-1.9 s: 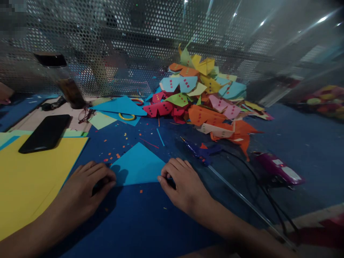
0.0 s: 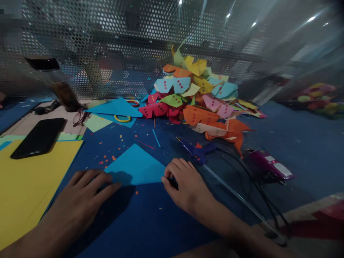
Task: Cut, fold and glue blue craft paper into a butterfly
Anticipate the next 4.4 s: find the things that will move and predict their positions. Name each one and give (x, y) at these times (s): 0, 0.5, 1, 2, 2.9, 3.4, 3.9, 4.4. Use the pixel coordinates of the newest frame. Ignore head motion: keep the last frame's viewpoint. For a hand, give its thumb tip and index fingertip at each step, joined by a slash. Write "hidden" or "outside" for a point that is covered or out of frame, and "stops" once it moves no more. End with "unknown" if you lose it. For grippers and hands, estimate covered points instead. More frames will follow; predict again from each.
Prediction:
left hand: (97, 192)/(120, 185) (101, 199)/(123, 190) (122, 185)/(123, 187) (127, 182)/(121, 187) (127, 184)/(120, 188) (125, 183)/(120, 188) (127, 184)/(121, 189) (129, 184)/(122, 189)
right hand: (166, 176)/(167, 180) (167, 176)/(168, 180) (167, 176)/(168, 180) (168, 175)/(169, 180) (173, 175)/(174, 180) (175, 175)/(174, 180) stops

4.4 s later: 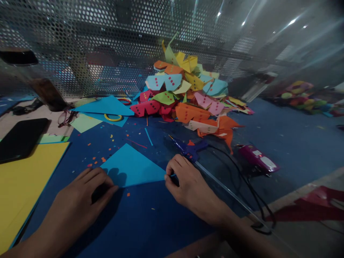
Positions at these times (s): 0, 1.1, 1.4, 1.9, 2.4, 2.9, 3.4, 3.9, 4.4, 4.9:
left hand: (119, 185)/(112, 191) (117, 185)/(111, 191) (119, 185)/(112, 191) (116, 183)/(111, 189) (117, 183)/(110, 189) (116, 183)/(114, 185) (114, 187)/(127, 188) (114, 188)/(127, 189) (111, 188)/(127, 188) (112, 188)/(129, 187)
right hand: (170, 173)/(170, 178) (178, 176)/(170, 175) (179, 173)/(167, 171) (135, 181)/(138, 183) (134, 180)/(139, 182) (134, 180)/(138, 181) (136, 179)/(138, 181) (141, 178)/(141, 181) (145, 177)/(145, 179) (152, 179)/(148, 179)

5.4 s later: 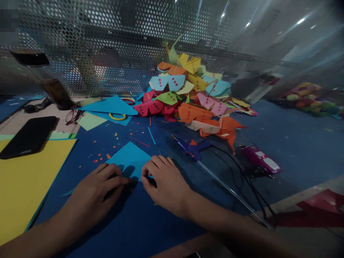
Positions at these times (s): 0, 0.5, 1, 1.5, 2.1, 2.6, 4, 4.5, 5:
left hand: (122, 182)/(130, 184) (126, 177)/(125, 181) (123, 179)/(123, 182) (117, 180)/(115, 186) (114, 181)/(113, 186) (112, 181)/(110, 186) (104, 184)/(103, 187) (102, 183)/(100, 188) (100, 185)/(97, 188)

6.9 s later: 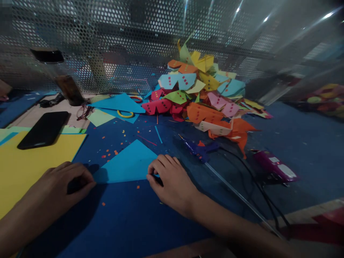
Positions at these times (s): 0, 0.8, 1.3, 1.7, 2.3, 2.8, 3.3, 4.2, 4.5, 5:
left hand: (94, 180)/(90, 185) (84, 181)/(80, 186) (84, 182)/(76, 187) (85, 180)/(77, 180) (101, 179)/(98, 180) (110, 177)/(107, 180) (107, 178)/(107, 179) (87, 179)/(89, 179) (79, 181)/(86, 179) (119, 182)/(124, 181)

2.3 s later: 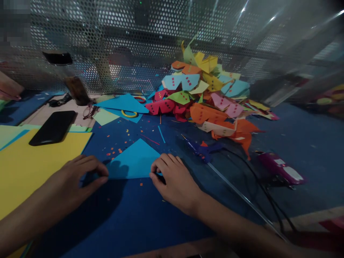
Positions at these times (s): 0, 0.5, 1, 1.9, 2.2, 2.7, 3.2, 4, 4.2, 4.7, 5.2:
left hand: (106, 176)/(103, 177) (114, 175)/(112, 178) (111, 175)/(111, 176) (93, 176)/(94, 176) (85, 177)/(91, 176) (123, 179)/(128, 179) (123, 178)/(126, 179) (121, 182)/(125, 179) (122, 182)/(125, 179) (122, 180)/(127, 179) (122, 179)/(126, 179)
right hand: (152, 172)/(154, 174) (152, 172)/(154, 175) (152, 173)/(154, 175) (153, 172)/(154, 175) (153, 171)/(154, 174) (153, 172)/(154, 175) (168, 174)/(159, 171) (181, 175)/(170, 170) (188, 175)/(173, 170) (162, 180)/(160, 175) (155, 178)/(156, 174)

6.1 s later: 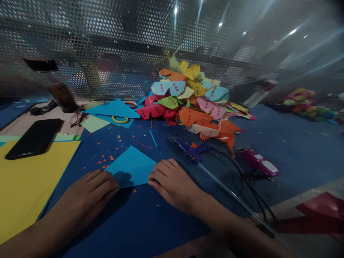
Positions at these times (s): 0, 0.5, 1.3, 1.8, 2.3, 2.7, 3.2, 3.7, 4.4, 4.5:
left hand: (116, 188)/(118, 190) (119, 184)/(117, 189) (117, 182)/(116, 186) (116, 184)/(111, 186) (113, 182)/(109, 187) (112, 183)/(111, 185) (104, 184)/(124, 184) (100, 188)/(128, 185) (110, 195)/(129, 189) (112, 195)/(132, 188)
right hand: (149, 182)/(149, 182) (147, 182)/(150, 183) (147, 179)/(155, 179) (150, 177)/(156, 180) (151, 177)/(157, 179) stops

